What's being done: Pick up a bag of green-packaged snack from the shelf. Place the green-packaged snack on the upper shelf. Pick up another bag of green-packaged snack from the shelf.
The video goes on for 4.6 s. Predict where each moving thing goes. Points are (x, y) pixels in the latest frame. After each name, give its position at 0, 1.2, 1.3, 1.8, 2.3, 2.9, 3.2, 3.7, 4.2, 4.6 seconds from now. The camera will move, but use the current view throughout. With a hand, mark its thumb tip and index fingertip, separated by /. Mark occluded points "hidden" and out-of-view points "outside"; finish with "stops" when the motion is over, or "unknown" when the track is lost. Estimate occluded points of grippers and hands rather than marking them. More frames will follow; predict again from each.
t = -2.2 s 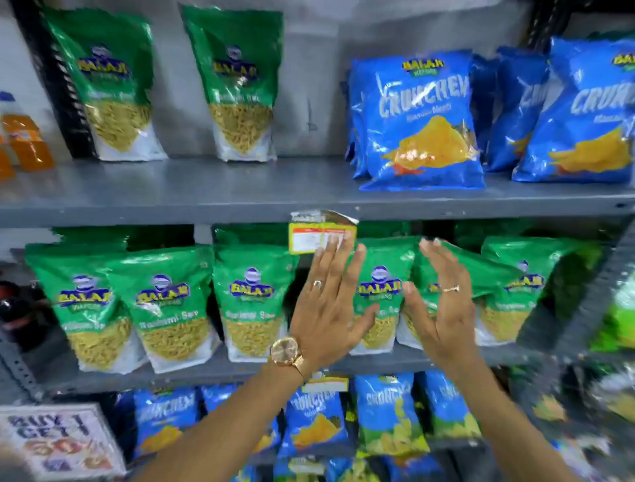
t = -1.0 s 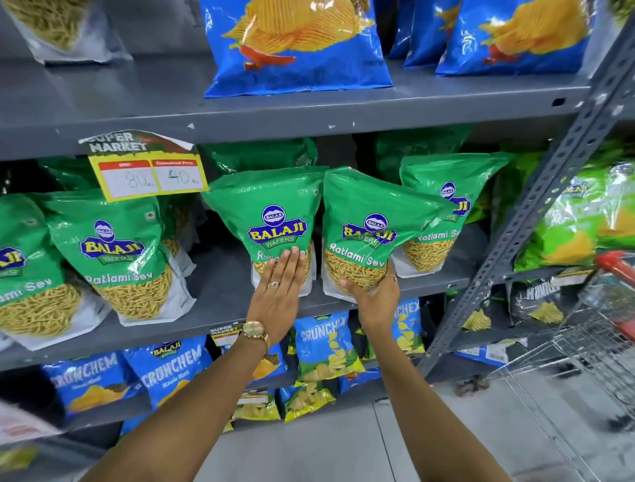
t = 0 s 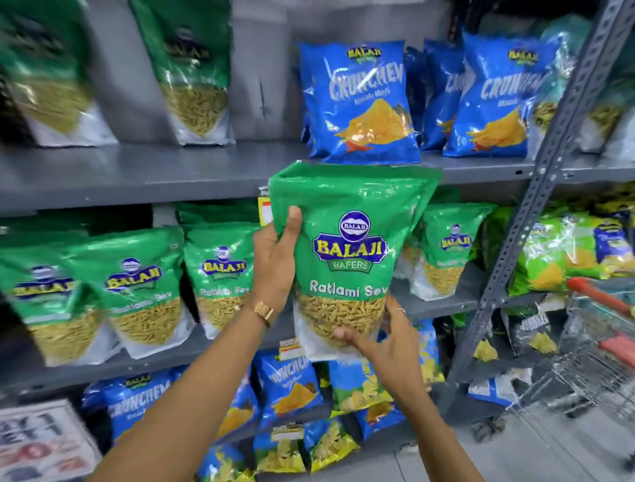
green Balaji Ratlami Sev bag: (345, 258) (190, 70) (189, 71) (194, 72) (188, 71) stops
green Balaji Ratlami Sev bag: (139, 292) (139, 292) (139, 292) (139, 292) (139, 292) (145, 290) (147, 293) (113, 313) (20, 156) outside
left hand: (301, 202)/(308, 220) (183, 133)/(165, 137) (184, 132)/(166, 131) (190, 141)/(161, 123) (164, 185)/(143, 151) (157, 328)/(108, 314) (153, 331)/(116, 318) (120, 367)/(98, 353) (3, 265)/outside outside
right hand: (334, 332)/(364, 291) (181, 139)/(215, 113) (180, 138)/(217, 113) (188, 134)/(231, 116) (178, 138)/(181, 113) (178, 326)/(183, 318) (190, 324)/(197, 316) (119, 369)/(158, 322) (52, 271)/(87, 224) (15, 128)/(75, 109)

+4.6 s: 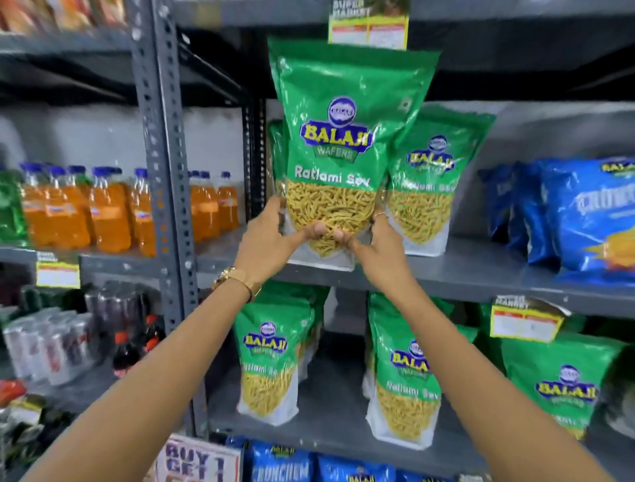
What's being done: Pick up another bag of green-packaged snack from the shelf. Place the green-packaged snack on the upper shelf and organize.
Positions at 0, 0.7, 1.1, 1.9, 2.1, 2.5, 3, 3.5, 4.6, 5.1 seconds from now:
green Balaji Ratlami Sev bag: (429, 181) (429, 181) (429, 181) (429, 181) (426, 179) (415, 178) (399, 228) stops
green Balaji Ratlami Sev bag: (334, 159) (296, 173) (288, 173) (289, 171) (289, 172) (287, 171) (290, 219) stops
left hand: (326, 223)/(297, 206) (296, 211)/(277, 210) (284, 210)/(267, 205) (308, 213)/(260, 176) (330, 221)/(271, 181) (318, 227)/(268, 185) (262, 330)/(230, 309) (221, 333)/(243, 329) unknown
right hand: (333, 227)/(359, 212) (293, 216)/(317, 208) (287, 219)/(308, 213) (341, 209)/(385, 174) (376, 216)/(458, 193) (371, 227)/(440, 192) (308, 327)/(313, 318) (314, 341)/(327, 342) unknown

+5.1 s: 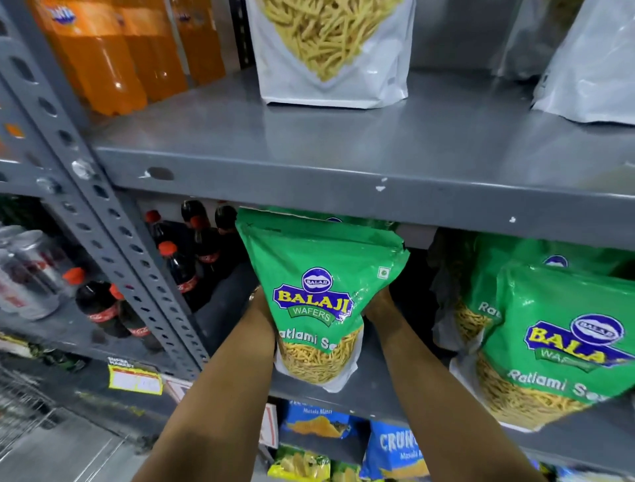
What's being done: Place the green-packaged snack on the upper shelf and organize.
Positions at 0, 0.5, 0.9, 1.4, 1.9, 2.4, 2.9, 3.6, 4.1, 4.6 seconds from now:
green Balaji Ratlami Sev bag: (556, 353) (556, 353) (556, 353) (556, 353) (523, 346) (496, 345) stops

